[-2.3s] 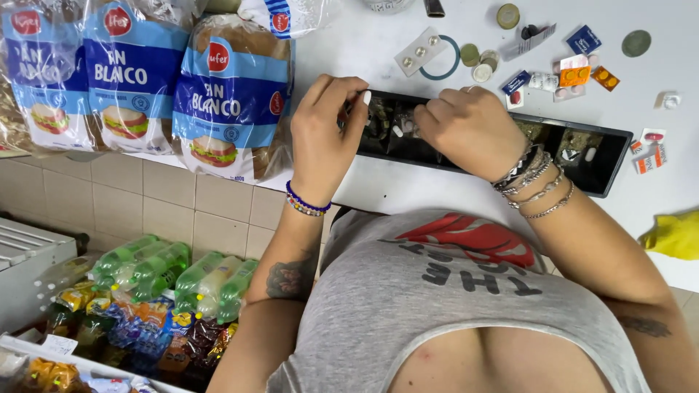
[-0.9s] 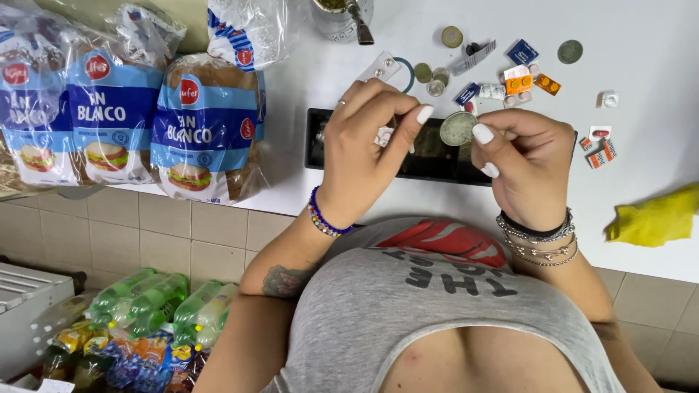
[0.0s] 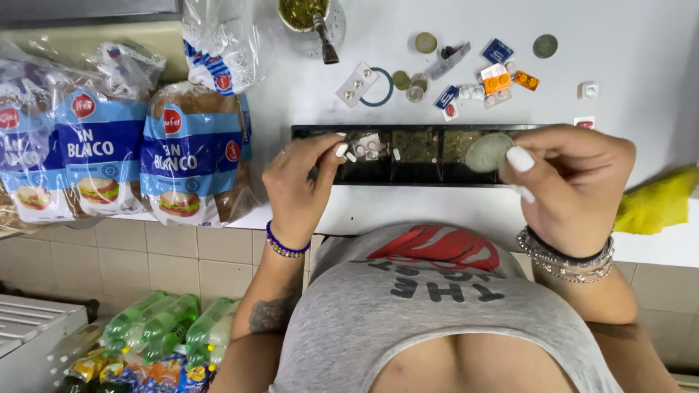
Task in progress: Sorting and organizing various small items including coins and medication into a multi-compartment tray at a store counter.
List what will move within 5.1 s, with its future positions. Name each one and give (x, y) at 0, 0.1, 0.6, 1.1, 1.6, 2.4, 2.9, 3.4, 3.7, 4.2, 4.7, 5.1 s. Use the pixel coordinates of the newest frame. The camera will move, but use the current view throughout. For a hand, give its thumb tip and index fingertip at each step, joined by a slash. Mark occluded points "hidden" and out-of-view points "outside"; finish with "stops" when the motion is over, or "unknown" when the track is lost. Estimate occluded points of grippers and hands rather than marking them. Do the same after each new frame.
large silver coin: (489, 153) (493, 95) (507, 13) (459, 46) stops
white blister with two pink pills: (369, 148) (369, 148) (369, 148) hidden hidden hidden hidden (383, 175) (393, 173) (423, 108) (404, 105) (404, 105)
small white wrapper: hidden hidden hidden hidden hidden hidden hidden (353, 157) (353, 148) (343, 134) (355, 136) (410, 136)
left hand: (339, 148)/(341, 139) (312, 149)/(324, 116) (319, 166)/(319, 143) (342, 159)/(360, 150) (364, 154)/(368, 160) (371, 193)/(375, 184) (364, 191)/(367, 190) (349, 162)/(355, 147) (346, 155)/(347, 133) (328, 133)/(345, 125) (344, 133)/(342, 116) (389, 135)/(396, 113)
right hand: (515, 149)/(512, 144) (516, 95)/(514, 100) (518, 10)/(526, 29) (483, 185)/(482, 150) (492, 213)/(495, 176) (464, 192)/(459, 181) (386, 195)/(382, 180) (389, 177)/(394, 177) (403, 175)/(406, 179) (431, 110)/(432, 115) (421, 138)/(409, 135) (423, 137)/(422, 136)

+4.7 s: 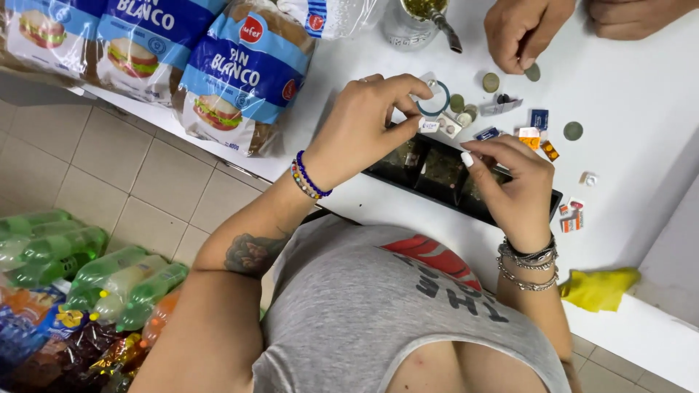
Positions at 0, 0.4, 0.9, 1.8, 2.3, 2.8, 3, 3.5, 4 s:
small white wrapper: (428, 126) (468, 148) (611, 109) hidden hidden hidden hidden hidden hidden
left hand: (418, 119)/(427, 102) (457, 139)/(473, 122) (399, 137)/(408, 133) (367, 145)/(373, 155) (377, 141)/(384, 150) (383, 137)/(385, 145) (377, 136)/(383, 143) (412, 121)/(398, 141) (396, 115)/(394, 124)
right hand: (472, 155)/(464, 148) (472, 155)/(471, 154) (618, 129)/(612, 131) (566, 243)/(563, 235) (538, 242)/(526, 237) (538, 246)/(525, 241) (537, 247)/(526, 241) (537, 248)/(526, 242) (526, 243)/(515, 238)

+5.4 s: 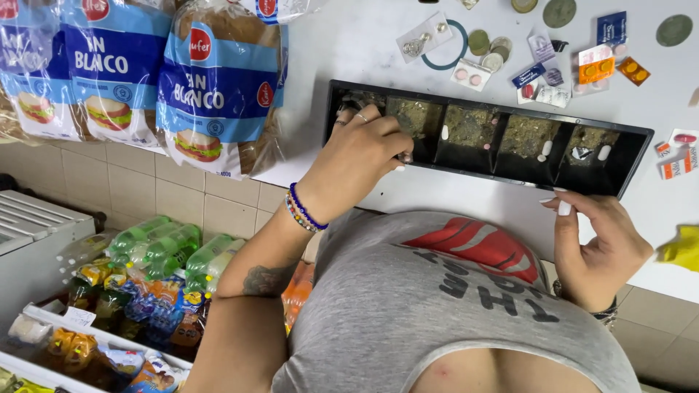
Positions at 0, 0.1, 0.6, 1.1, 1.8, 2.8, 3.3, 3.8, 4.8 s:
dark camouflage wristband: hidden hidden hidden hidden hidden (443, 111) outside outside outside
metal cylinder fitting: hidden hidden hidden hidden hidden hidden hidden (345, 121) (436, 70)
left hand: (400, 160)/(399, 159) (402, 141)/(405, 157) (395, 112)/(414, 81) (387, 98)/(396, 76) (357, 103)/(357, 116) (348, 112)/(345, 87) (340, 113)/(337, 126) (347, 120)/(341, 110) (350, 100)/(345, 88)
right hand: (568, 201)/(557, 197) (570, 199)/(555, 195) (426, 155)/(441, 72) (464, 125)/(464, 103) (458, 152)/(451, 145) (450, 122)/(457, 114) outside (529, 51)/(514, 43) (455, 64)/(448, 57)

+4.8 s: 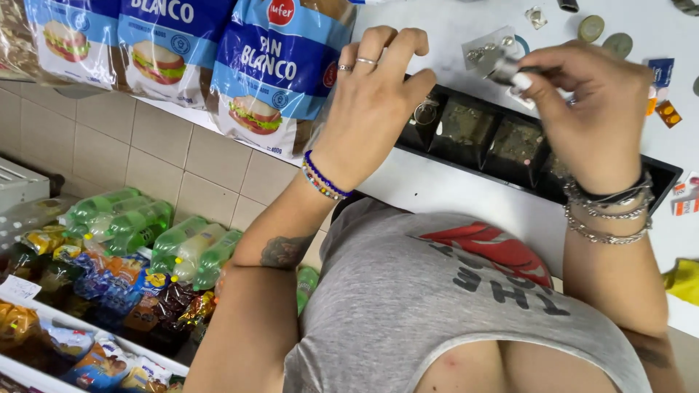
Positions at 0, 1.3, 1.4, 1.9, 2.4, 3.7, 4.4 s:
metal cylinder fitting: (508, 74) (572, 53) stops
key with metal ring: hidden (452, 109) (432, 109) (568, 43) hidden hidden hidden
left hand: (416, 90)/(421, 76) (447, 104)/(448, 93) (409, 95)/(419, 86) (395, 99)/(398, 113) (424, 100)/(427, 101) (407, 114)/(416, 125) (459, 124)/(453, 130)
right hand: (525, 72)/(521, 64) (468, 103)/(472, 104) (469, 106)/(471, 106) (543, 56)/(543, 64) (556, 81)/(551, 64) (550, 97)/(547, 86) (504, 119)/(515, 127)

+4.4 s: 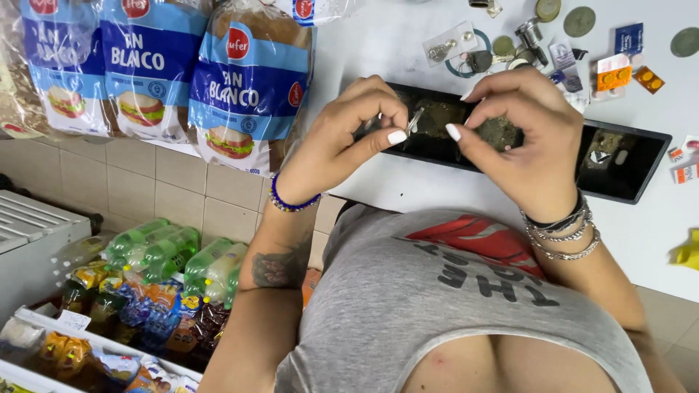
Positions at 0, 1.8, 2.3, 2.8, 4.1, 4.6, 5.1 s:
black compartment tray: (508, 140) (496, 146) (499, 144) (459, 177) (459, 177) (459, 177) (460, 168)
left hand: (403, 130)/(402, 136) (385, 115)/(375, 126) (373, 123)/(356, 141) (410, 108)/(412, 65) (427, 58)/(401, 34) (397, 96)/(374, 66) (356, 154)/(363, 153)
right hand: (457, 116)/(468, 122) (635, 129)/(639, 129) (641, 141)/(640, 132) (681, 158)/outside outside unknown

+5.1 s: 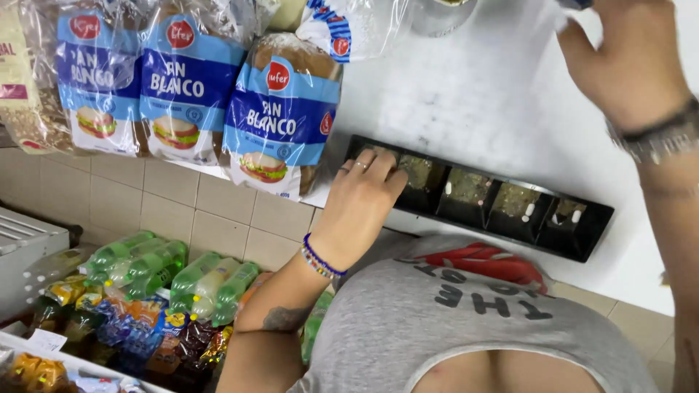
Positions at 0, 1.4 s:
left hand: (383, 186)/(390, 185) (380, 156)/(367, 173)
right hand: (568, 23)/(571, 10) (581, 240)/(592, 242)

